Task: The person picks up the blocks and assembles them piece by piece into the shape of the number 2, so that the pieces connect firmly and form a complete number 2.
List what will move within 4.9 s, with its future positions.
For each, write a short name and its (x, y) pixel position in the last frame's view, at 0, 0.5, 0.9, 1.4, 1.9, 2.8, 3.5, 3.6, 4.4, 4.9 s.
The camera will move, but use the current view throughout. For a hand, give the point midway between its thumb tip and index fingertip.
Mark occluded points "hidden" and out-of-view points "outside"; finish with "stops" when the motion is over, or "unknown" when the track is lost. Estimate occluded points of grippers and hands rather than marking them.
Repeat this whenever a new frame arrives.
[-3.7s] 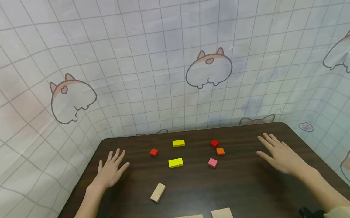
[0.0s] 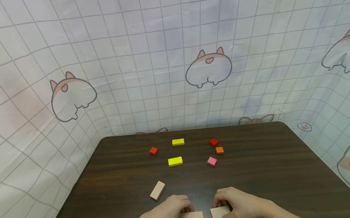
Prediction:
long plain wooden block: (191, 216) (187, 199) (185, 194) stops
short plain wooden block: (221, 213) (221, 213) (221, 213) (221, 213) (221, 213) (221, 212) (214, 198) (213, 197) (205, 192) (205, 193)
left hand: (192, 212) (189, 198) (188, 193) stops
right hand: (215, 210) (214, 209) (214, 210) (214, 210) (213, 210) (213, 208) (208, 196) (207, 195) (200, 191) (198, 192)

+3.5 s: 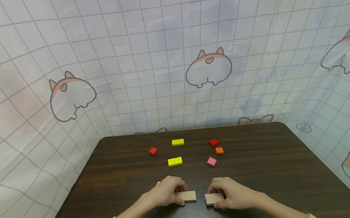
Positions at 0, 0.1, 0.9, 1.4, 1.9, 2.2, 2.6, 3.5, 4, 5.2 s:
short plain wooden block: (214, 199) (213, 197) (205, 193) stops
short plain wooden block: (158, 183) (158, 183) (158, 183) (158, 183) (158, 183) (158, 183) (158, 183) (158, 183) hidden (157, 190)
left hand: (185, 195) (186, 195) (185, 194) (186, 195) (186, 195) (186, 194) (186, 195) (187, 195) (180, 182) (159, 185)
right hand: (208, 197) (207, 195) (200, 192) (198, 193) (196, 193) (194, 194) stops

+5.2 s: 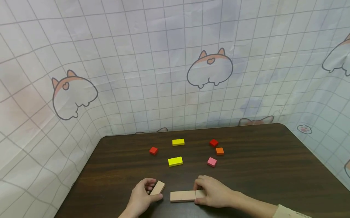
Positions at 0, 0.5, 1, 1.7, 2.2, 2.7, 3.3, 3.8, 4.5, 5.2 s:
short plain wooden block: (157, 189) (158, 189) (158, 188) (166, 179) (177, 176) (180, 181) stops
left hand: (159, 184) (159, 186) (160, 185) (168, 177) (178, 173) (182, 178) (182, 179) (182, 179) (180, 181) (181, 187)
right hand: (193, 194) (193, 194) (193, 194) (193, 194) (193, 194) (193, 194) (193, 194) (193, 193) (195, 192) (198, 182)

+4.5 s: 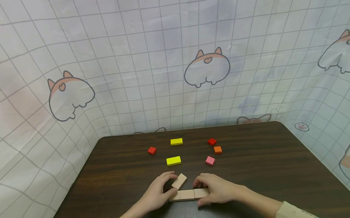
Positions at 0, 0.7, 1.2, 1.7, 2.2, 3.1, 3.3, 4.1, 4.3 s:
right hand: (194, 191) (196, 181) (190, 170) (184, 162) (181, 157) (175, 157) (174, 158) (176, 157) (178, 157)

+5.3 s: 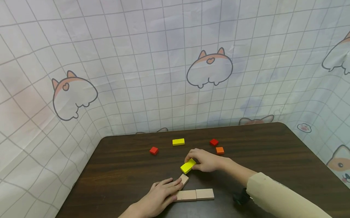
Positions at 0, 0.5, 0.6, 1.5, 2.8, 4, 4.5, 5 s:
pink square block: (213, 160) (213, 160) (213, 160) (213, 160) (213, 160) (212, 161) (210, 159) (205, 157)
right hand: (188, 163) (190, 166) (190, 166) (189, 168) (211, 155) (211, 160) (210, 158) (205, 155)

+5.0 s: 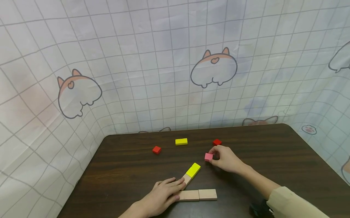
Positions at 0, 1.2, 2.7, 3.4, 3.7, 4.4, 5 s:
pink square block: (208, 157) (201, 158) (199, 161) stops
right hand: (208, 156) (200, 157) (199, 160) (200, 159) (205, 156) (220, 149) (221, 149)

